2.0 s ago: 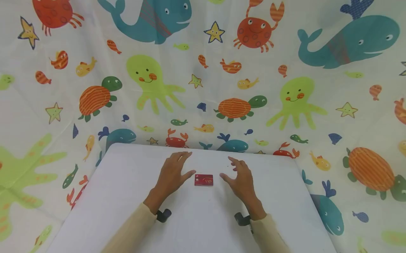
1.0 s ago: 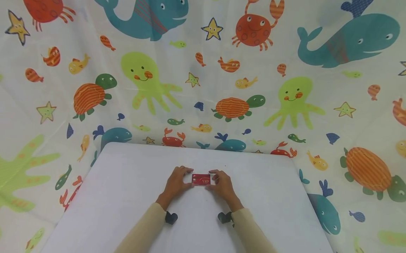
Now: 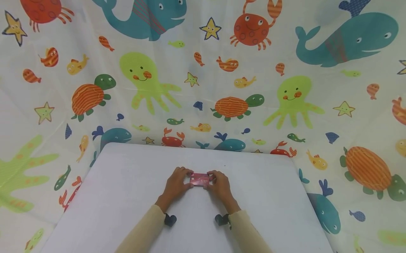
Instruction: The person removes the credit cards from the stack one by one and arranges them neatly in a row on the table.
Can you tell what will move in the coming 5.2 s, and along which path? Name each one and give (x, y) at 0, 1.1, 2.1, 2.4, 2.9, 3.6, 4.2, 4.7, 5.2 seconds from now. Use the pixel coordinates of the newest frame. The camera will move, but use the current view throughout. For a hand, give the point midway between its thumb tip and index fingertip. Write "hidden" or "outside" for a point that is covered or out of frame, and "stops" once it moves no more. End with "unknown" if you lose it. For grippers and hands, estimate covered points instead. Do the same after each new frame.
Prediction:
red VIP card: (200, 179) (184, 182) (161, 190) (154, 192) (147, 195) (145, 198) (144, 199) (140, 198) (140, 198)
left hand: (190, 179) (172, 181) (148, 189) (141, 191) (134, 194) (132, 198) (135, 196) (154, 184) (174, 180)
right hand: (202, 180) (186, 182) (164, 190) (159, 192) (151, 195) (149, 198) (151, 195) (168, 187) (189, 180)

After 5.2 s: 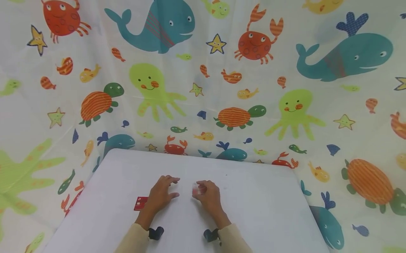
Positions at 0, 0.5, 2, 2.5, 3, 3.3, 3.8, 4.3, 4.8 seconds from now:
white card with red circle: (198, 189) (202, 188) (201, 187) (194, 189) (185, 194) (180, 197) (174, 202) stops
left hand: (175, 187) (186, 186) (190, 187) (183, 188) (174, 194) (169, 197) (161, 202) stops
right hand: (191, 188) (203, 186) (202, 188) (195, 190) (186, 195) (182, 199) (175, 204) stops

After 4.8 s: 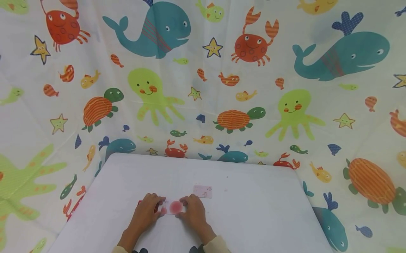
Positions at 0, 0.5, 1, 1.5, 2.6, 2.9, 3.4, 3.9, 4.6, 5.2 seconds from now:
pale pink patterned card: (203, 191) (203, 191) (203, 191) (202, 191) (203, 191) (203, 191) (202, 191) (202, 192) (202, 195) (201, 200)
left hand: (160, 207) (164, 203) (178, 195) (189, 193) (193, 191) (193, 191) (193, 191) (193, 192) (192, 195) (191, 201)
right hand: (175, 209) (180, 202) (194, 193) (204, 192) (205, 192) (205, 192) (205, 191) (205, 192) (205, 196) (204, 202)

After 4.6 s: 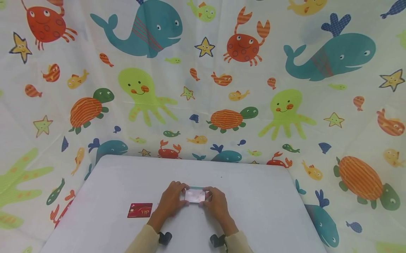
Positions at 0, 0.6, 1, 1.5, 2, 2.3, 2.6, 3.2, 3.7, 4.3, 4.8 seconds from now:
pale pink patterned card: (195, 196) (194, 202) (194, 207) (193, 209) (194, 210) (194, 209) (191, 209) stops
left hand: (186, 196) (185, 202) (185, 206) (185, 208) (185, 210) (184, 208) (184, 200) (185, 192) (187, 193) stops
right hand: (199, 197) (198, 203) (197, 206) (197, 208) (197, 210) (198, 207) (201, 198) (201, 193) stops

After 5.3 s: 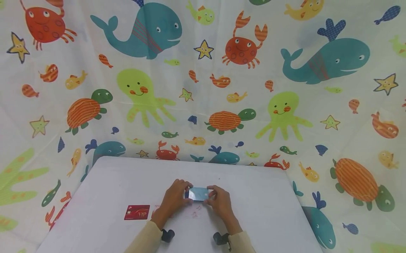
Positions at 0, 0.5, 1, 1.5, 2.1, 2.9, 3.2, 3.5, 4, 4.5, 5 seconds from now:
teal card: (199, 194) (202, 197) (207, 199) (212, 204) (216, 208) (218, 208) (218, 208) (218, 208) (213, 210) stops
left hand: (189, 194) (193, 196) (198, 199) (203, 204) (207, 209) (209, 209) (209, 209) (208, 207) (201, 198) (191, 192) (185, 191)
right hand: (202, 195) (207, 197) (211, 200) (217, 205) (220, 209) (223, 209) (223, 209) (223, 207) (216, 199) (207, 194) (202, 193)

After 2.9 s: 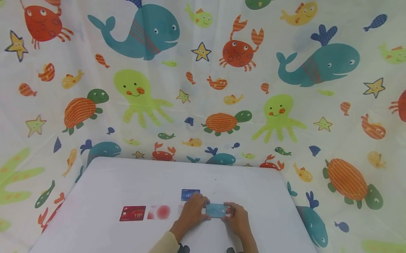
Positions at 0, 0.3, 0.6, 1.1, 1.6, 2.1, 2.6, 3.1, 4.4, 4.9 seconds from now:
dark blue VIP card: (190, 194) (190, 194) (190, 194) (190, 194) (191, 195) (189, 193) (190, 194) (190, 193) (194, 196) (199, 196)
left hand: (207, 211) (207, 211) (206, 209) (198, 200) (188, 195) (181, 193) (181, 194) (181, 194) (185, 195) (189, 195)
right hand: (220, 211) (220, 211) (220, 209) (214, 201) (204, 196) (199, 195) (196, 196) (196, 195) (197, 196) (201, 195)

